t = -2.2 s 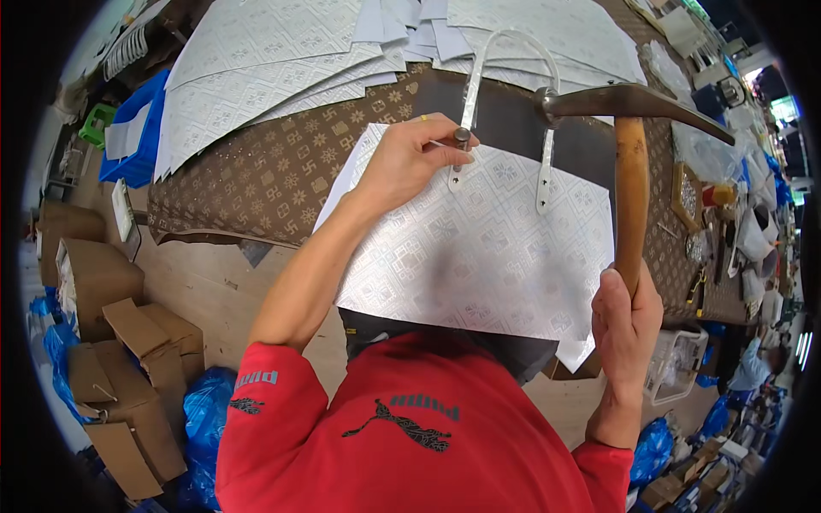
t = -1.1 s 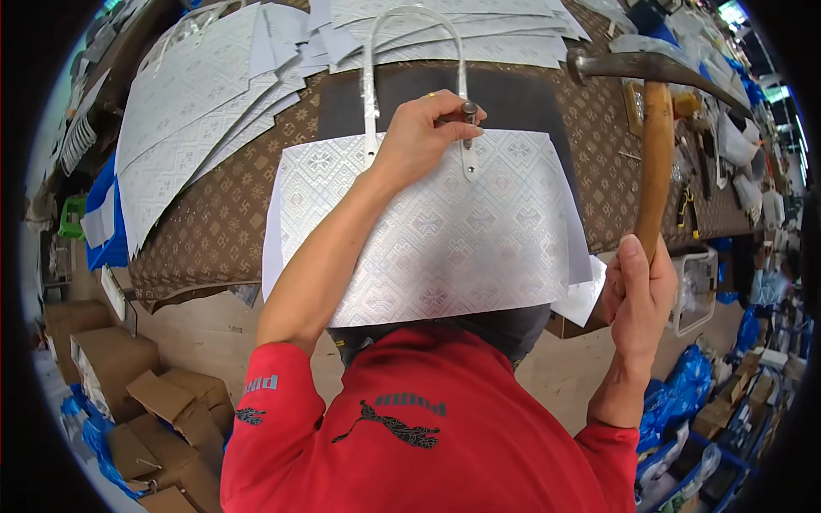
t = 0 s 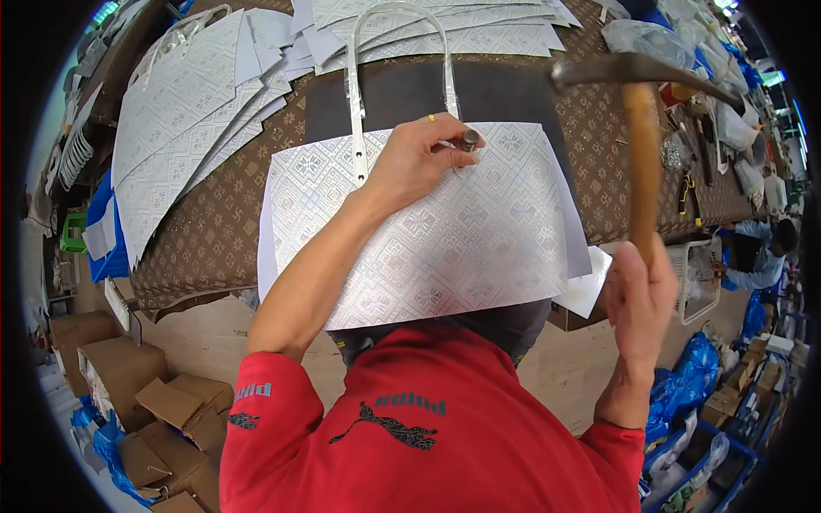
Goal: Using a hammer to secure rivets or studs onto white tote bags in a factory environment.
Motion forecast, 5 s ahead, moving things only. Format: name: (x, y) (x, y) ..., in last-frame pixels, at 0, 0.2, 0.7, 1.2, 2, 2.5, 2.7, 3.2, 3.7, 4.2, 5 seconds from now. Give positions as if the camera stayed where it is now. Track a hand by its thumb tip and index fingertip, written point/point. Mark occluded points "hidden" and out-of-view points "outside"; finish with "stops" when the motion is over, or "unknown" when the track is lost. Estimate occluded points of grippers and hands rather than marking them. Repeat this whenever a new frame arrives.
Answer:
wooden-handled hammer: (644, 147) (780, 256) (636, 141) (646, 147) (647, 151) (648, 150) (653, 154) (591, 114) (694, 35) (485, 79) (577, 67)
small metal rivet punch: (470, 140) (470, 143) hidden hidden hidden (546, 218) (452, 187) (329, 109) (342, 111) (340, 127) (415, 75)
white patterned tote bag panel: (423, 224) (423, 224) (422, 220) (425, 49) outside stops
white patterned tote bag panel: (177, 90) (177, 90) (177, 90) (177, 90) (174, 92) (374, 175) (412, 200) stops
left hand: (471, 158)/(477, 145) (473, 161)/(478, 147) (414, 145)/(399, 102) outside (194, 111)/(197, 102) (520, 220)/(534, 190) (457, 208)/(456, 185) (337, 123)/(339, 108) (348, 129)/(349, 114) (347, 142)/(350, 129) (420, 95)/(423, 86)
right hand: (628, 243)/(622, 257) (697, 284)/(678, 285) (620, 196)/(617, 218) (624, 174)/(615, 189) (628, 172)/(618, 189) (626, 167)/(621, 183) (632, 176)/(626, 191) (579, 182)/(573, 210) (588, 120)/(557, 151) (506, 187)/(512, 200) (569, 170)/(569, 189)

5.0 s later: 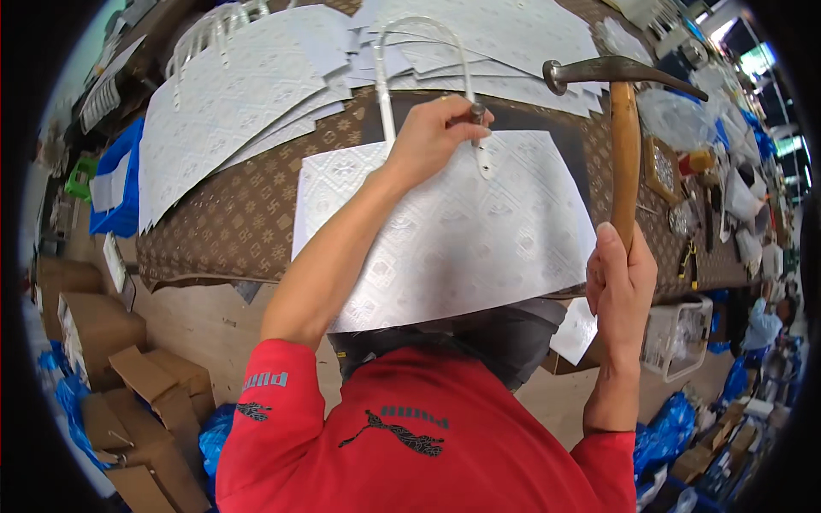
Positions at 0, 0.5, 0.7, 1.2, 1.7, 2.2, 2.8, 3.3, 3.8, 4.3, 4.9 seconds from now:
wooden-handled hammer: (625, 141) (651, 140) (665, 162) (618, 168) (572, 175) (654, 207) (661, 219) (657, 215) (661, 217) (683, 232) (578, 188)
small metal rivet punch: (477, 113) (489, 123) (492, 126) (491, 140) (493, 147) (422, 161) hidden hidden hidden (386, 185) (428, 171)
white patterned tote bag panel: (443, 231) (443, 231) (443, 231) (443, 231) (443, 231) (449, 232) (510, 41) stops
white patterned tote bag panel: (228, 109) (228, 109) (228, 109) (228, 109) (228, 109) (228, 109) (228, 109) (229, 84) (453, 125) (466, 264) (466, 264)
left hand: (478, 133)/(482, 125) (488, 139)/(491, 129) (490, 143)/(492, 135) (493, 156)/(497, 145) (489, 158)/(492, 145) (422, 172)/(409, 146) (352, 24)/outside (242, 132)/(247, 118) (486, 241)/(504, 222) (395, 204)/(398, 184) (431, 188)/(433, 172)
right hand: (601, 227)/(598, 243) (622, 232)/(615, 245) (608, 217)/(606, 219) (603, 253)/(603, 267) (577, 248)/(581, 258) (632, 240)/(624, 255) (638, 244)/(629, 257) (638, 237)/(628, 252) (640, 237)/(631, 251) (658, 265)/(651, 282) (565, 281)/(565, 288)

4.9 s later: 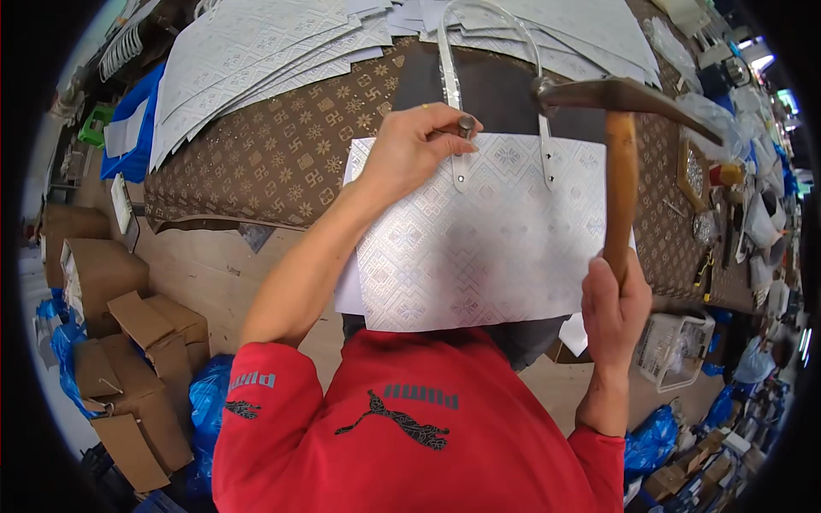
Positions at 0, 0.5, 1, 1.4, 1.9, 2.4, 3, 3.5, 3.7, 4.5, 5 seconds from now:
wooden-handled hammer: (621, 167) (623, 161) (750, 214) (672, 185) (694, 213) (655, 192) (748, 288) (697, 215) (690, 211) (697, 228) (696, 225)
small metal rivet punch: (466, 127) (467, 128) (474, 159) (490, 144) (557, 132) (560, 137) (564, 164) (510, 116) (490, 155) hidden hidden
white patterned tote bag panel: (481, 233) (481, 233) (481, 233) (481, 233) (481, 233) (481, 233) (481, 233) (503, 222) (502, 223) (556, 6) (556, 6)
left hand: (468, 144)/(472, 128) (471, 150)/(476, 138) (464, 175)/(475, 159) (491, 164)/(501, 149) (555, 148)/(561, 140) (560, 155)/(564, 145) (561, 178)/(566, 167) (523, 152)/(517, 113) (498, 187)/(488, 142) (336, 22)/(338, 13) (262, 55)/(263, 45)
right hand: (597, 261)/(595, 269) (590, 255)/(595, 276) (666, 304)/(654, 309) (622, 278)/(619, 293) (659, 282)/(651, 290) (635, 266)/(634, 274) (665, 303)/(657, 308) (668, 258)/(658, 277) (668, 235)/(657, 251) (669, 237)/(657, 245) (671, 234)/(658, 242)

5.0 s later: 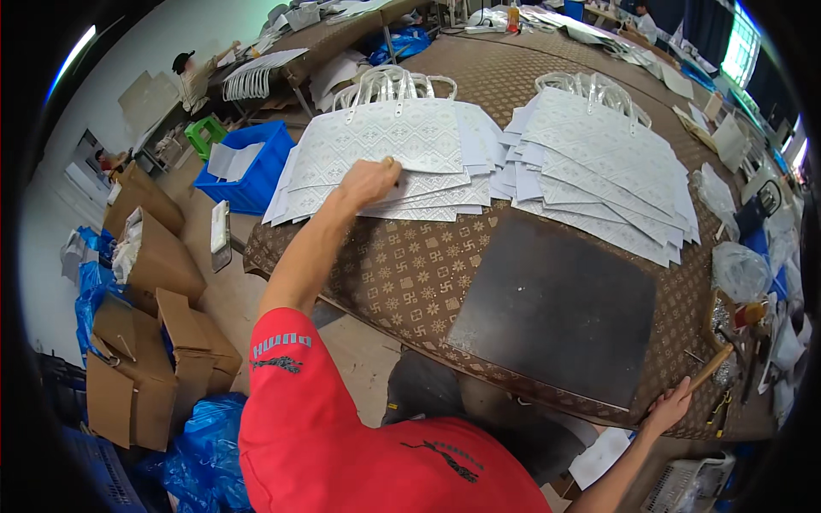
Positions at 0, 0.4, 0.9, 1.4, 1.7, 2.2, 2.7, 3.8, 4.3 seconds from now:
wooden-handled hammer: (712, 366) (713, 366) (718, 376) (666, 343) (677, 298) (633, 309) (724, 325) (754, 384) (662, 323)
small metal rivet punch: hidden hidden (493, 289) (520, 269) (520, 271) (515, 277) (517, 296) (588, 280) (587, 287)
white patterned tote bag panel: (378, 144) (509, 175) (525, 357) stops
left hand: (386, 174)/(388, 165) (509, 257)/(513, 242) (502, 310)/(506, 295) (520, 284)/(526, 271) (516, 286)/(524, 273) (516, 293)/(522, 286) (511, 308)/(520, 298) (586, 295)/(591, 287) (585, 302)/(590, 294)
right hand: (689, 377)/(676, 385) (691, 378)/(680, 383) (688, 395)/(676, 409) (631, 389)/(619, 404) (625, 379)/(616, 392) (601, 386)/(605, 399) (632, 397)/(624, 404) (716, 402)/(699, 406) (635, 386)/(638, 396)

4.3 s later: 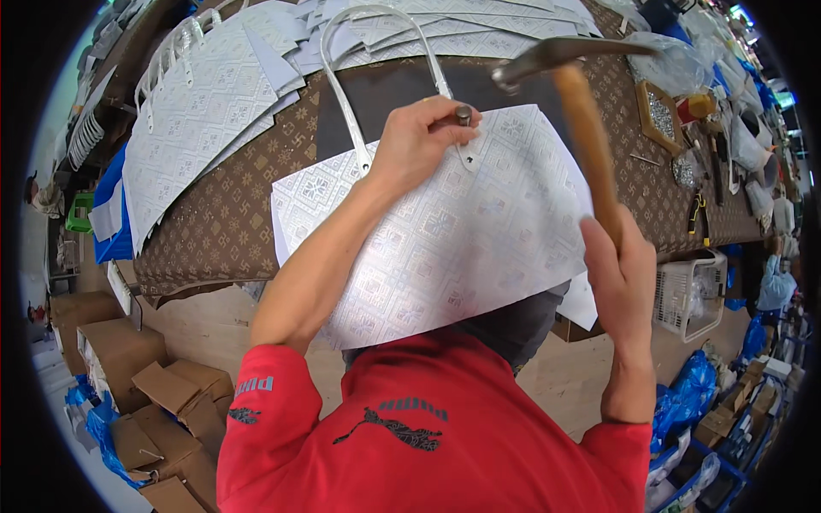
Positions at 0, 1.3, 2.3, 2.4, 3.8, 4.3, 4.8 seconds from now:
wooden-handled hammer: (588, 128) (653, 151) (656, 156) (657, 158) (553, 141) (492, 114) (620, 96)
small metal rivet punch: (463, 117) (382, 147) hidden hidden (367, 120) (370, 127) (379, 148)
white patterned tote bag panel: (436, 228) (443, 217) outside stops
white patterned tote bag panel: (199, 109) (199, 109) (188, 116) (182, 109) (440, 219) stops
left hand: (468, 135)/(472, 124) (398, 171)/(376, 147) (209, 149)/(207, 141) (194, 140)/(194, 134) (375, 135)/(374, 121) (374, 144)/(378, 132) (381, 166)/(386, 150)
right hand: (583, 223)/(593, 234) (634, 184)/(627, 203) (637, 181)/(628, 198) (637, 180)/(627, 197) (554, 227)/(553, 243) (507, 217)/(529, 231) (584, 239)/(586, 251)

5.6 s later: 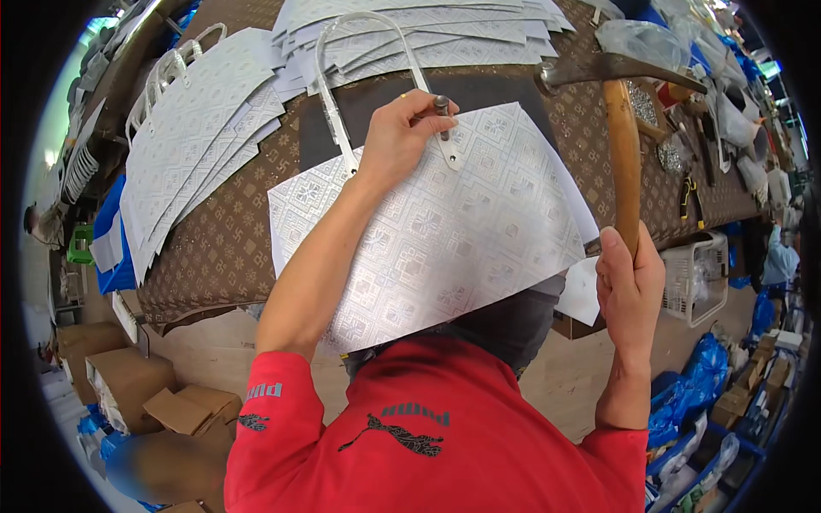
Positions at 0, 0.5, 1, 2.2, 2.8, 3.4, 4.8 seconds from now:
wooden-handled hammer: (623, 139) (512, 129) (609, 131) (627, 149) (637, 155) (630, 151) (402, 143)
small metal rivet punch: (441, 106) (443, 120) (449, 134) hidden hidden hidden (353, 148)
white patterned tote bag panel: (434, 228) (434, 228) (434, 228) (407, 24) outside stops
white patterned tote bag panel: (195, 115) (195, 115) (195, 115) (195, 115) (197, 111) (333, 56) (380, 255)
left hand: (449, 124)/(450, 113) (452, 131)/(454, 122) (453, 147)/(457, 138) outside (210, 162)/(205, 148) (219, 198)/(235, 157) (356, 162)/(359, 150)
right hand: (607, 232)/(606, 245) (543, 199)/(552, 200) (599, 229)/(598, 243) (607, 185)/(603, 203) (614, 191)/(609, 205) (609, 184)/(604, 203) (471, 203)/(481, 213)

